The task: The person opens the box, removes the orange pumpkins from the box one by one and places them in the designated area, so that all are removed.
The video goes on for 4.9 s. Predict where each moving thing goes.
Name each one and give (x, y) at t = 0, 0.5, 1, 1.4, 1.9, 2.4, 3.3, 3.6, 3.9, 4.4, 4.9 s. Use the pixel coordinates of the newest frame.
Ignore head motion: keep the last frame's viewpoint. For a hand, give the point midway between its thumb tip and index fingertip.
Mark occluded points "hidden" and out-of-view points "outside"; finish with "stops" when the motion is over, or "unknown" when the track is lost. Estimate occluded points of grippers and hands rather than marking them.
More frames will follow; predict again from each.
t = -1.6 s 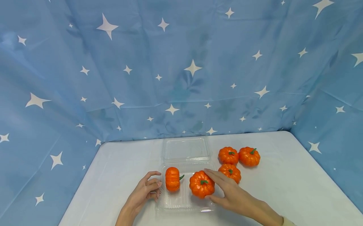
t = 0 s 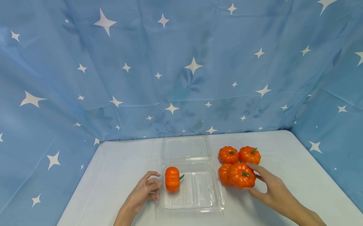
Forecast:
orange toy pumpkin: (242, 176) (253, 175) (254, 177) stops
right hand: (250, 180) (261, 178) (261, 181) (259, 180) (258, 179) (255, 173) (214, 167) (200, 169) (189, 176) (180, 181) (178, 182)

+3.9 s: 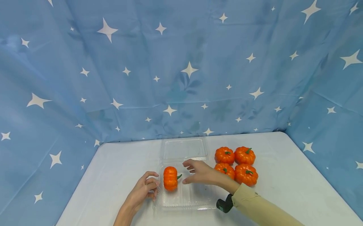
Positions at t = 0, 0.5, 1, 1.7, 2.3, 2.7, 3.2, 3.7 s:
orange toy pumpkin: (170, 178) (171, 179) (171, 180) (183, 178) (200, 177) (219, 173) (247, 165) (263, 161)
right hand: (185, 175) (177, 180) (175, 180) (183, 178) (203, 176) (221, 172) (249, 164) (266, 161)

